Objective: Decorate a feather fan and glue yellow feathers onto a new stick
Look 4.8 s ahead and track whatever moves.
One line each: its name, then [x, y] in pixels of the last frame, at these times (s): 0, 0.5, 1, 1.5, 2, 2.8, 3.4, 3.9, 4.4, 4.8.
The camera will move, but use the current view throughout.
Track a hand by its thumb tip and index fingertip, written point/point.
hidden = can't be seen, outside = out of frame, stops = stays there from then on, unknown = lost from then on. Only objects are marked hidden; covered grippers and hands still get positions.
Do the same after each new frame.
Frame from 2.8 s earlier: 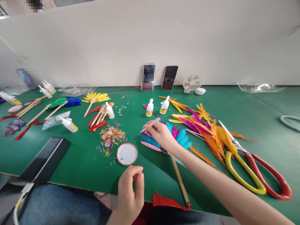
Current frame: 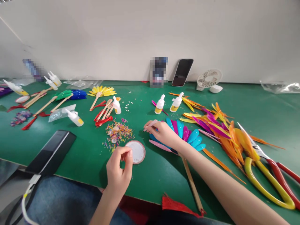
pink tweezers: [150, 126] [160, 117] [162, 118] [164, 125] [164, 126] [205, 141] [207, 141] [207, 141] [207, 137] [208, 137]
left hand: [129, 153]/[131, 152] [129, 152]/[131, 151] [132, 144]/[136, 141] [145, 138]/[148, 138] [127, 140]/[131, 147] [183, 159]/[180, 153] [199, 162]/[192, 143] [200, 163]/[195, 144] [206, 161]/[201, 148] [207, 160]/[198, 144]
right hand: [147, 127]/[145, 133] [152, 118]/[150, 124] [159, 114]/[155, 122] [160, 122]/[157, 129] [161, 123]/[157, 131] [198, 141]/[190, 146] [197, 141]/[189, 142] [197, 141]/[189, 142] [197, 138]/[192, 144] [198, 137]/[194, 141]

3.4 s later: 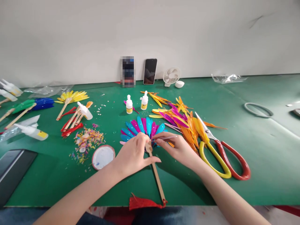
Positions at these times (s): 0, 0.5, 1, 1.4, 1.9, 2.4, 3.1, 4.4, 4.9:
pink tweezers: [164, 138] [164, 138] [164, 135] [164, 135] [164, 134] [165, 134] [166, 134] [142, 141] [112, 153]
left hand: [159, 160]/[150, 143] [160, 160]/[153, 143] [163, 158]/[158, 146] [162, 157]/[156, 143] [164, 157]/[157, 144] [164, 156]/[156, 142] [163, 154]/[154, 140] [80, 149]/[80, 158] [78, 154]/[80, 156]
right hand: [155, 140]/[151, 142] [156, 140]/[151, 142] [156, 137]/[154, 143] [157, 136]/[155, 140] [157, 136]/[154, 140] [158, 136]/[157, 140] [159, 135]/[157, 141] [132, 142]/[130, 151] [106, 156]/[106, 163]

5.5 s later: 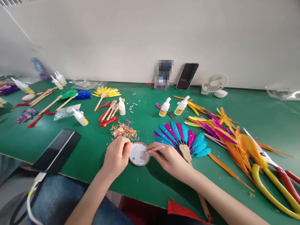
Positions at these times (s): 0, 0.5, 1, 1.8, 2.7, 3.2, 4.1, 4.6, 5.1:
pink tweezers: [154, 149] [161, 142] [165, 136] [168, 139] [180, 152] [182, 156] [182, 155] [183, 140] [162, 123]
left hand: [129, 143]/[130, 147] [131, 143]/[134, 145] [145, 145]/[148, 144] [151, 147]/[155, 148] [155, 142]/[149, 149] [156, 144]/[147, 149] [156, 143]/[151, 150] [149, 141]/[146, 149] [133, 126]/[129, 141]
right hand: [149, 150]/[146, 155] [155, 143]/[153, 149] [163, 133]/[157, 138] [167, 135]/[164, 143] [170, 150]/[157, 146] [170, 153]/[157, 151] [171, 152]/[161, 151] [174, 140]/[165, 139] [158, 123]/[159, 132]

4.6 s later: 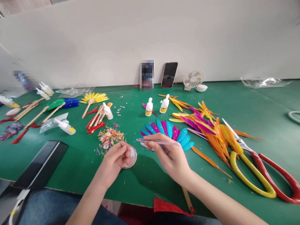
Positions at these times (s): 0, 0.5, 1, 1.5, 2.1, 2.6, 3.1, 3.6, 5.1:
pink tweezers: [157, 141] [144, 125] [141, 126] [140, 127] [140, 127] [153, 117] [169, 122] [191, 137] [184, 141]
left hand: [129, 146]/[127, 153] [111, 133]/[108, 148] [113, 137]/[108, 145] [114, 138]/[109, 145] [115, 138]/[111, 144] [115, 137]/[115, 140] [116, 136]/[115, 138] [140, 141]/[143, 142] [163, 144]/[169, 142]
right hand: [149, 142]/[142, 142] [140, 126]/[142, 134] [137, 127]/[139, 134] [137, 128]/[137, 134] [137, 127]/[136, 132] [147, 116]/[145, 122] [167, 119]/[163, 127] [182, 137]/[178, 144] [177, 141]/[171, 144]

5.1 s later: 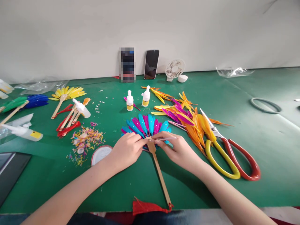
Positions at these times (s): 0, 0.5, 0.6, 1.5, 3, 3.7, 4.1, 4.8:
pink tweezers: [162, 139] [162, 137] [162, 136] [164, 135] [173, 130] [190, 126] [178, 129] [163, 138]
right hand: [155, 140]/[149, 143] [155, 139]/[151, 142] [156, 138]/[151, 141] [156, 138]/[151, 140] [165, 130]/[161, 135] [181, 124]/[175, 127] [168, 128]/[166, 133] [157, 138]/[150, 142]

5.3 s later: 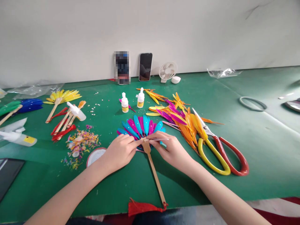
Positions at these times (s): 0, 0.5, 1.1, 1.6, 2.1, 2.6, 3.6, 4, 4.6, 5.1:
pink tweezers: [156, 139] [156, 140] [159, 137] [160, 137] [160, 137] [161, 136] [169, 129] [170, 129] [178, 126] [161, 139]
left hand: [136, 146]/[144, 141] [136, 146]/[143, 141] [137, 145]/[141, 142] [136, 146]/[140, 145] [137, 144]/[138, 145] [136, 146]/[145, 140] [136, 146]/[144, 141] [136, 146]/[143, 141] [135, 143]/[140, 140] [136, 140]/[135, 148]
right hand: [150, 140]/[143, 143] [150, 140]/[143, 142] [152, 137]/[148, 139] [152, 137]/[149, 138] [153, 137]/[150, 138] [154, 136]/[150, 138] [162, 126]/[158, 132] [162, 126]/[158, 131] [173, 120]/[165, 126] [159, 139]/[151, 137]

